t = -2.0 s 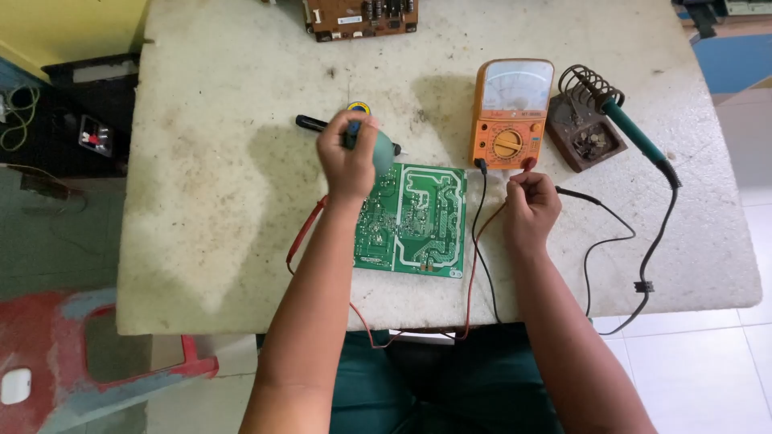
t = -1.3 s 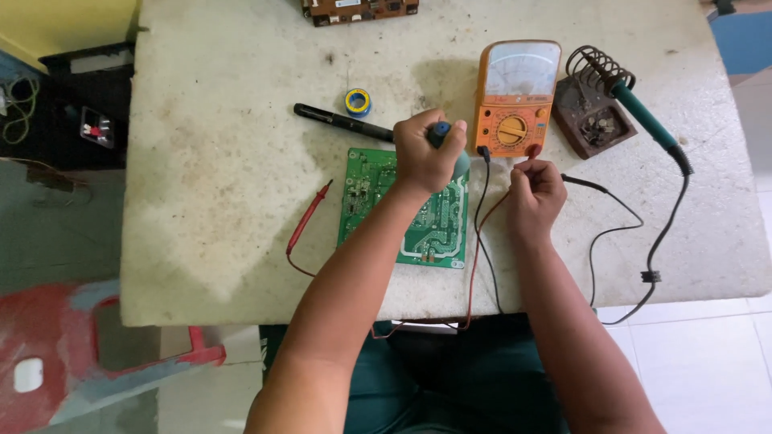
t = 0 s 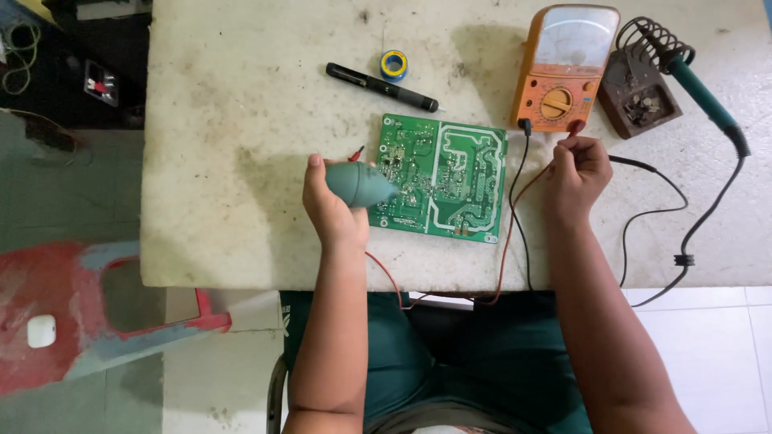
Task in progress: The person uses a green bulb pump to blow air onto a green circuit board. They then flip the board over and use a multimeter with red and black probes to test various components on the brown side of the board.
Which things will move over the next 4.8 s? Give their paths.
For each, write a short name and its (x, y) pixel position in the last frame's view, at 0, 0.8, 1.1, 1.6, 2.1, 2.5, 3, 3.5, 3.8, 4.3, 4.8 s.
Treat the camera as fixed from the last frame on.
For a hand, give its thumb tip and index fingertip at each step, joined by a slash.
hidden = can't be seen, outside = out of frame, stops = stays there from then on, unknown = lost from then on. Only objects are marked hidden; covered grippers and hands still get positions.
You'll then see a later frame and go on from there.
green rubber bulb pump: (358, 184) (359, 169) (375, 170) (371, 167) (401, 179) (450, 206) (453, 224) (442, 200) (434, 201) (432, 226) (375, 200)
left hand: (320, 151)/(334, 169) (385, 178)/(360, 151) (398, 179)/(372, 145) (378, 169)/(361, 149) (412, 191)/(392, 156) (456, 221)/(450, 179) (453, 227)/(457, 214) (442, 202)/(434, 176) (443, 211)/(432, 176) (426, 226)/(433, 214) (385, 206)/(371, 186)

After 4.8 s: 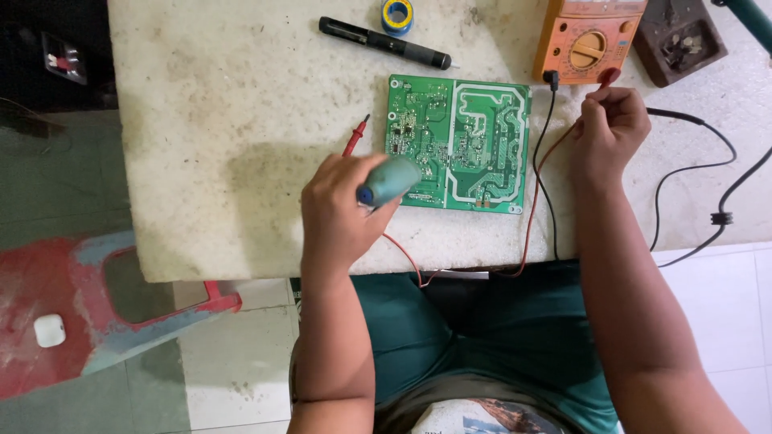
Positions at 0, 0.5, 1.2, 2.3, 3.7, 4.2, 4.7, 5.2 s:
green rubber bulb pump: (391, 180) (389, 155) (452, 178) (502, 13) stops
green and brown circuit board: (457, 143) (457, 143) (457, 143) (457, 143) (455, 166) (452, 159) stops
left hand: (402, 184)/(386, 163) (378, 148)/(379, 136) (446, 175)/(449, 163) (504, 76)/(495, 67) (504, 230)/(517, 189) (434, 38)/(421, 17) (429, 24)/outside (490, 146)/(470, 116)

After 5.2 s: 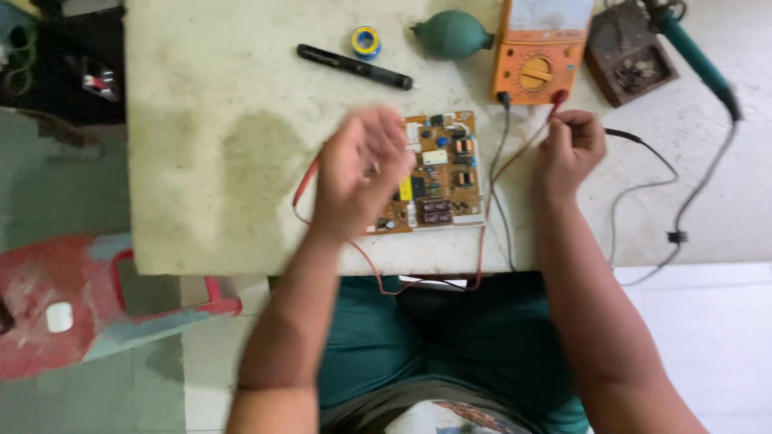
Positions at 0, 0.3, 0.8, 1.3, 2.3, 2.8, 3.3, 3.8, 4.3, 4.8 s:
red multimeter probe: (306, 178) (306, 178) (295, 157) (349, 185) (374, 192) (374, 193) (373, 192) (373, 191) (376, 193) (379, 194)
black multimeter probe: (615, 133) (628, 125) (611, 127) (567, 170) (501, 195) (487, 202) stops
left hand: (412, 152)/(400, 127) (331, 203)/(333, 186) (289, 157)/(293, 148) (378, 181)/(374, 171) (405, 189)/(400, 184) (406, 188)/(401, 184) (405, 189)/(400, 185) (407, 188)/(400, 183) stops
right hand: (557, 123)/(560, 120) (583, 130)/(590, 129) (610, 126)/(603, 127) (548, 165)/(565, 165) (489, 192)/(497, 195) (482, 195)/(482, 200) (484, 196)/(484, 200) (478, 196)/(479, 201) stops

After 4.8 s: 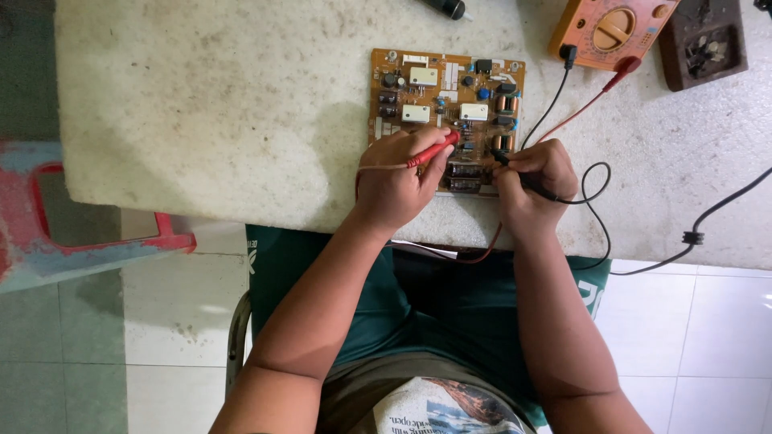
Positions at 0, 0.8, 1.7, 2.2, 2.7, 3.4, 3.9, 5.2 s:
black multimeter probe: (526, 176) (528, 172) (526, 173) (525, 172) (525, 171) (523, 171) (538, 148) (552, 132)
right hand: (513, 167)/(515, 172) (522, 166)/(524, 169) (514, 162)/(514, 165) (515, 164)/(515, 164) (514, 162)/(515, 163) (513, 161)/(515, 164) (522, 136)/(529, 144) (540, 114)/(541, 131)

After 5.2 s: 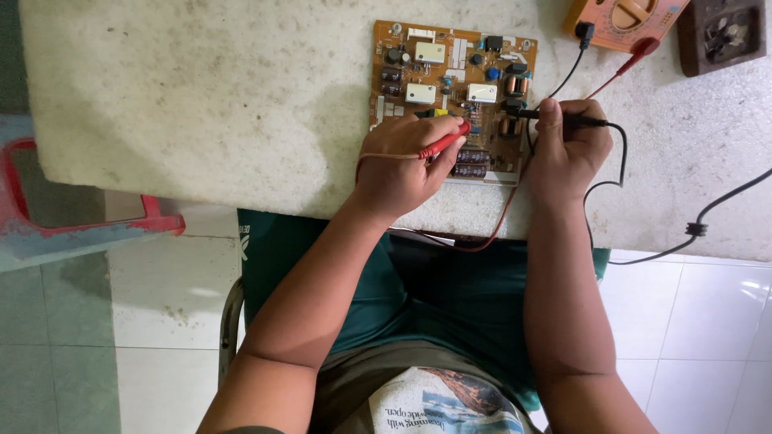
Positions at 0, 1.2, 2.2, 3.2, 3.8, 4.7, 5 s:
red multimeter probe: (444, 141) (400, 73) (407, 83) stops
black multimeter probe: (561, 117) (560, 117) (562, 118) (564, 122) (549, 136) (539, 136) (556, 128)
left hand: (458, 138)/(460, 128) (427, 82)/(427, 76) (431, 91)/(433, 87) stops
right hand: (550, 98)/(549, 116) (552, 100)/(556, 119) (552, 101)/(555, 120) (558, 104)/(559, 123) (542, 116)/(547, 137) (535, 118)/(540, 137) (554, 110)/(556, 131)

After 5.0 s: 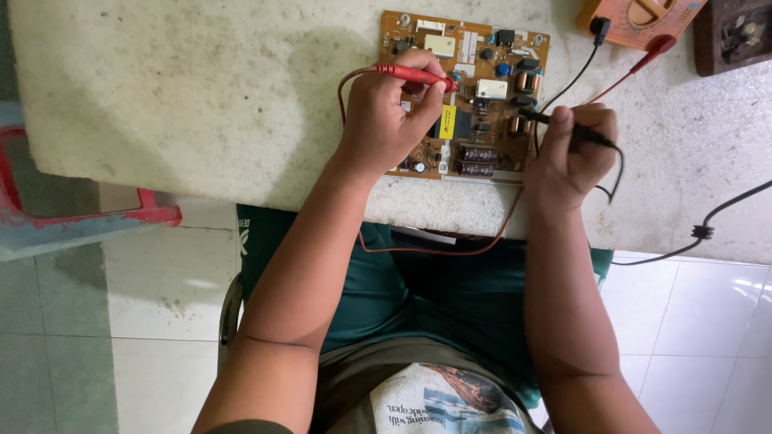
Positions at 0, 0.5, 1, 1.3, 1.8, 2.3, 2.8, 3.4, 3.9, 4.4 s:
black multimeter probe: (568, 127) (552, 131) (546, 133) (547, 129) (552, 130) (551, 129) (552, 130) (552, 129) (557, 121) (604, 90)
right hand: (567, 107)/(568, 130) (544, 113)/(545, 127) (537, 116)/(539, 130) (540, 115)/(540, 129) (542, 114)/(543, 130) (541, 114)/(545, 132) (542, 112)/(544, 130) (542, 113)/(544, 129) (528, 108)/(542, 112) (601, 82)/(593, 87)

